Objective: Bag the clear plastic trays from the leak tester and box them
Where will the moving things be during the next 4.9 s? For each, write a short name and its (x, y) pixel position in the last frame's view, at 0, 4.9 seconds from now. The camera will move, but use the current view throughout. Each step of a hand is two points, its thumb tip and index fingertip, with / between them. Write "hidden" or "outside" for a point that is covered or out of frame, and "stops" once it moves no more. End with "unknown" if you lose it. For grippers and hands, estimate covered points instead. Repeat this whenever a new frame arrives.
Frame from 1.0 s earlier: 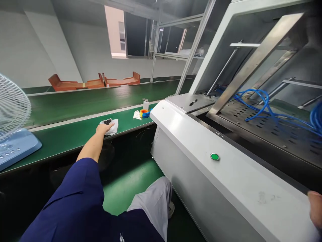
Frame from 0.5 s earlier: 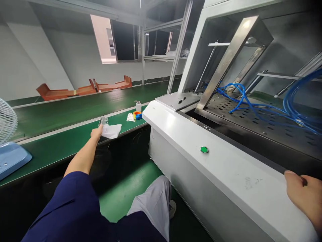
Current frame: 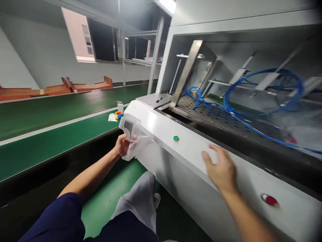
clear plastic tray: (130, 127) outside
white translucent bag: (137, 147) (170, 161)
left hand: (126, 133)/(134, 138) (173, 148)/(172, 138)

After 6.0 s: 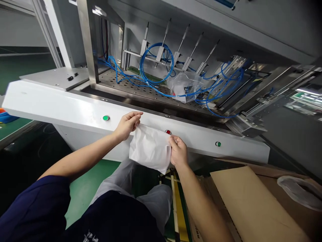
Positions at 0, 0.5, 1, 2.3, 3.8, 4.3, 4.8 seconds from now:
white translucent bag: (150, 148) (171, 152) (170, 151) (174, 144) (181, 146) (182, 145) (182, 141)
left hand: (142, 114)/(142, 114) (154, 138)/(157, 142) (161, 159)/(156, 159) (161, 142)/(162, 131) (171, 137)/(163, 136) (170, 129)/(170, 128) (176, 131)/(175, 129)
right hand: (169, 136)/(168, 137) (185, 131)/(174, 136) (188, 131)/(184, 135) (198, 127)/(196, 139) (204, 131)/(205, 138) (206, 127)/(200, 135) unknown

